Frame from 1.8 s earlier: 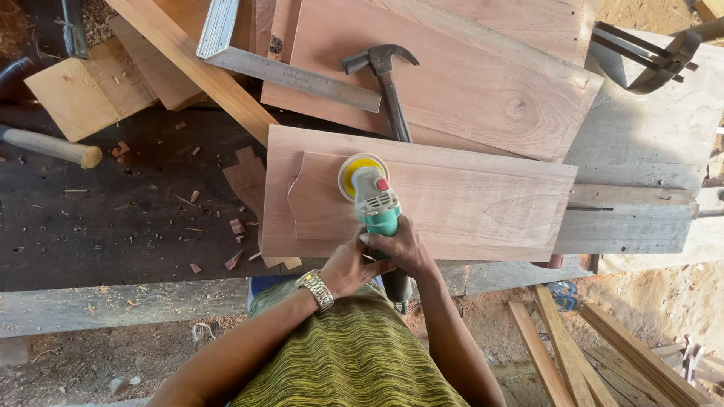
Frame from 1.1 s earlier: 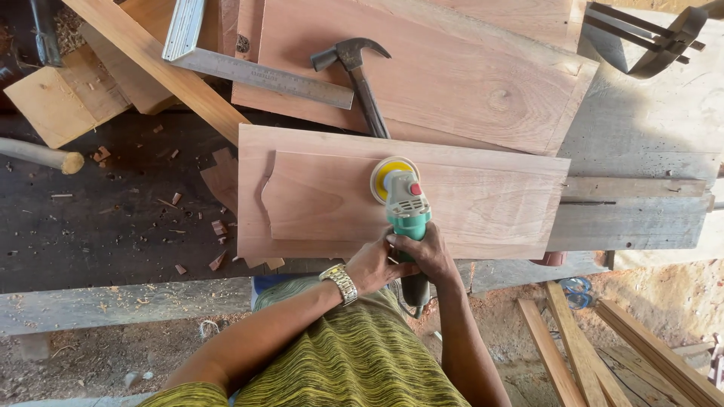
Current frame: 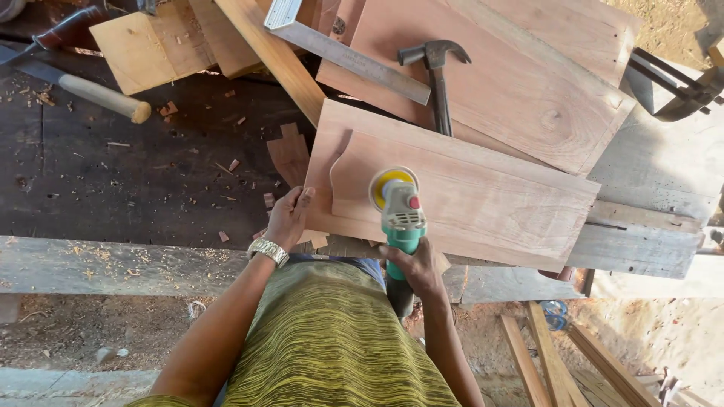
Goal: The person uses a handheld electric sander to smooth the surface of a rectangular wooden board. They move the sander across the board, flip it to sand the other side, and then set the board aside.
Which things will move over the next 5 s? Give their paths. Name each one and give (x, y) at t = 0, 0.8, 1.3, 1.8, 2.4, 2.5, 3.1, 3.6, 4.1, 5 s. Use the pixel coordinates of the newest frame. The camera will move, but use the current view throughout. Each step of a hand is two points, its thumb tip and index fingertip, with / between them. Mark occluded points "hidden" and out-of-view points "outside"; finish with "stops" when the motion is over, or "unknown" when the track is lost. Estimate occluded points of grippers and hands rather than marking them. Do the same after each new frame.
green electric sander with yellow disc: (403, 228) (365, 209) (374, 209) (402, 218) (435, 227) (442, 231) (383, 229) (366, 220) (384, 224) (444, 240)
left hand: (311, 193)/(310, 195) (317, 186)/(320, 198) (316, 185)/(319, 198) (316, 184)/(318, 198) (314, 182)/(318, 194) (315, 182)/(316, 198) (316, 182)/(323, 194) (317, 180)/(324, 193) (314, 177)/(323, 186) (311, 175)/(318, 180)
right hand: (384, 249)/(388, 244) (348, 232)/(355, 226) (357, 230)/(364, 221) (385, 235)/(388, 229) (418, 243)/(419, 237) (425, 245)/(425, 239) (366, 251)/(369, 241) (349, 241)/(355, 233) (367, 244)/(372, 238) (426, 253)/(427, 247)

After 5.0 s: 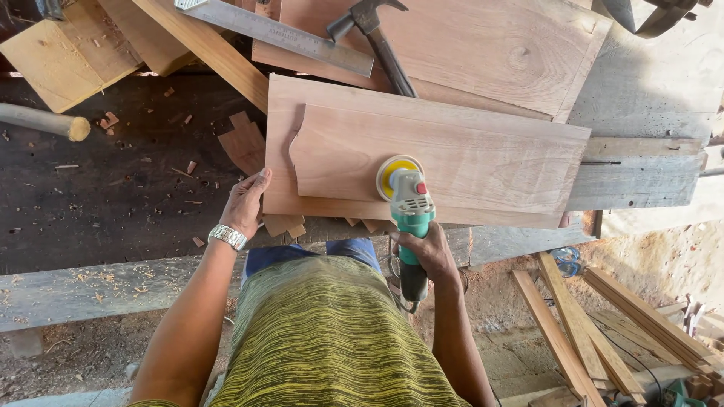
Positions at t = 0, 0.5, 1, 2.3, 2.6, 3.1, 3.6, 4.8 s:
green electric sander with yellow disc: (413, 218) (445, 221) (403, 228) (360, 223) (386, 224) (424, 225) (456, 222) (484, 226)
wooden board with curved raised panel: (421, 156) (424, 157) (425, 158) (420, 157) (420, 157) (415, 159) (405, 157) (393, 162)
left hand: (266, 172)/(277, 177) (265, 172)/(275, 178) (271, 172)/(282, 174) (269, 169)/(277, 180) (265, 167)/(275, 171) (258, 165)/(266, 167) (245, 164)/(254, 165) (233, 163)/(243, 165)
right hand: (395, 235)/(398, 228) (427, 237)/(428, 229) (385, 248)/(389, 232) (346, 245)/(352, 237) (371, 245)/(374, 237) (409, 244)/(411, 241) (441, 238)/(439, 232) (467, 237)/(464, 232)

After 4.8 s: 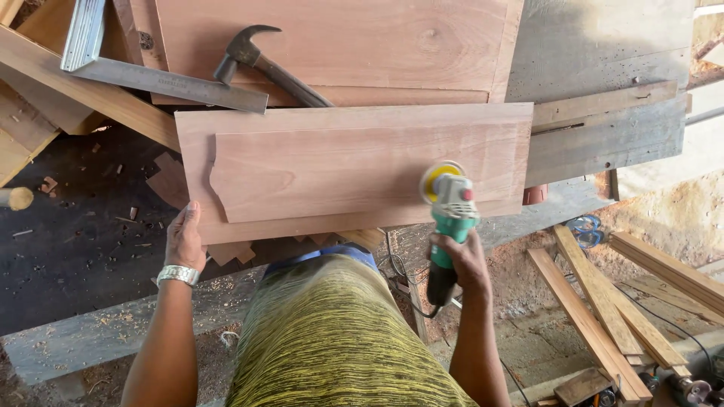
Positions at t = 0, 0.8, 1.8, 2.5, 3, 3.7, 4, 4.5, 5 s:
green electric sander with yellow disc: (452, 222) (353, 196) (395, 190) (443, 185) (482, 184) (527, 187) (545, 193) (521, 193) (487, 193)
wooden board with curved raised panel: (359, 168) (367, 171) (359, 172) (345, 177) (337, 178) (322, 184) (322, 183) (330, 178) (342, 177)
left hand: (193, 205)/(207, 204) (208, 202)/(222, 220) (198, 204)/(214, 211) (184, 207)/(198, 218) (177, 201)/(190, 235) (169, 208)/(181, 243) (169, 205)/(182, 244) (172, 204)/(184, 239) (179, 202)/(192, 232)
right hand: (434, 238)/(435, 231) (340, 222)/(349, 214) (381, 213)/(386, 202) (429, 206)/(432, 200) (468, 203)/(470, 198) (513, 203)/(511, 196) (531, 207)/(525, 205) (508, 209)/(505, 204) (474, 210)/(473, 205)

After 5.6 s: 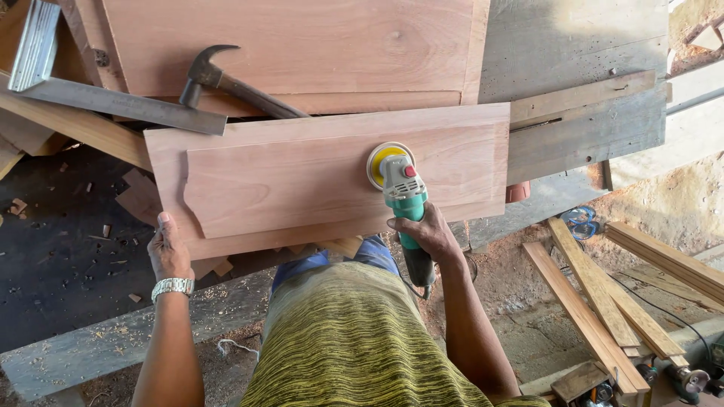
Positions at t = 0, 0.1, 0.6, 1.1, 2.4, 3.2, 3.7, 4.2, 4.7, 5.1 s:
green electric sander with yellow disc: (406, 201) (397, 202) (350, 207) (329, 229) (422, 221) (467, 215) (494, 215) (486, 229) (382, 239) (362, 238)
wooden board with curved raised panel: (335, 176) (337, 176) (348, 171) (348, 167) (316, 172) (311, 175) (302, 172) (309, 168) (328, 164) (333, 164)
left hand: (162, 213)/(179, 236) (164, 210)/(178, 238) (183, 205)/(200, 232) (188, 203)/(201, 235) (150, 208)/(161, 235) (147, 212)/(163, 242) (142, 209)/(157, 240) (141, 209)/(154, 235) (148, 204)/(160, 222) (159, 201)/(173, 217)
right hand: (391, 224)/(397, 218) (382, 225)/(388, 217) (337, 233)/(344, 221) (319, 256)/(324, 234) (410, 242)/(412, 229) (454, 234)/(455, 223) (480, 230)/(480, 219) (470, 246)/(471, 235) (372, 264)/(378, 245) (354, 266)/(360, 239)

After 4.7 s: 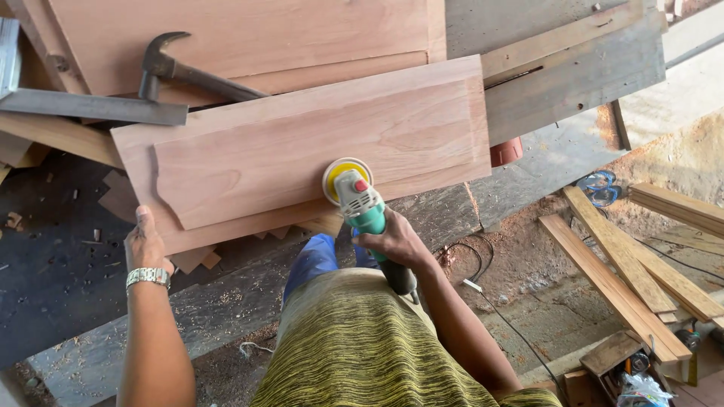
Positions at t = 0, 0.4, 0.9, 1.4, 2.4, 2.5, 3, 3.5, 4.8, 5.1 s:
green electric sander with yellow disc: (365, 215) (344, 216) (377, 213) (419, 206) (490, 196) (501, 197) (532, 226) (427, 195) (461, 199) (474, 198)
wooden board with curved raised panel: (315, 151) (318, 150) (309, 153) (302, 157) (285, 158) (283, 156) (288, 146) (298, 148) (289, 153) (286, 152)
left hand: (137, 203)/(155, 222) (146, 199)/(166, 216) (143, 204)/(161, 228) (133, 206)/(152, 234) (123, 207)/(136, 236) (120, 207)/(134, 235) (161, 220)/(172, 223) (217, 206)/(215, 209) (217, 207)/(211, 215) (215, 209)/(209, 216)
right hand: (356, 241)/(364, 222) (336, 243)/(344, 217) (366, 239)/(371, 218) (408, 230)/(410, 217) (475, 212)/(476, 200) (485, 212)/(485, 202) (516, 236)/(510, 231) (418, 221)/(417, 206) (449, 220)/(451, 206) (462, 219)/(463, 208)

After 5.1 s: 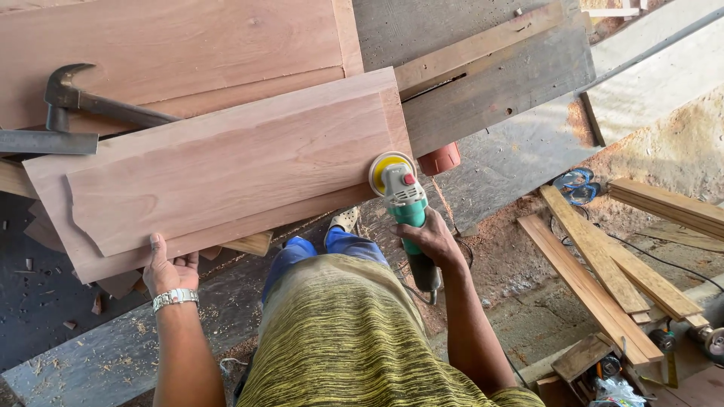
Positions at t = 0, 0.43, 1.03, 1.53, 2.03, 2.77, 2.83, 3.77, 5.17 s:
green electric sander with yellow disc: (408, 208) (446, 209) (379, 212) (401, 206) (461, 209) (501, 227) (501, 228) (374, 274) (312, 287)
wooden board with curved raised panel: (232, 171) (231, 172) (232, 167) (234, 169) (241, 168) (184, 135) (199, 119) hidden (264, 130)
left hand: (154, 233)/(156, 240) (152, 231)/(157, 240) (150, 229)/(159, 230) (151, 230)/(160, 232) (135, 244)/(151, 231) outside/(17, 146) outside/(25, 111) unknown
right hand: (394, 230)/(401, 218) (429, 228)/(434, 217) (368, 239)/(375, 220) (389, 232)/(394, 216) (442, 225)/(446, 218) (483, 237)/(476, 238) (482, 239)/(475, 241) (351, 287)/(356, 280) (303, 314)/(311, 295)

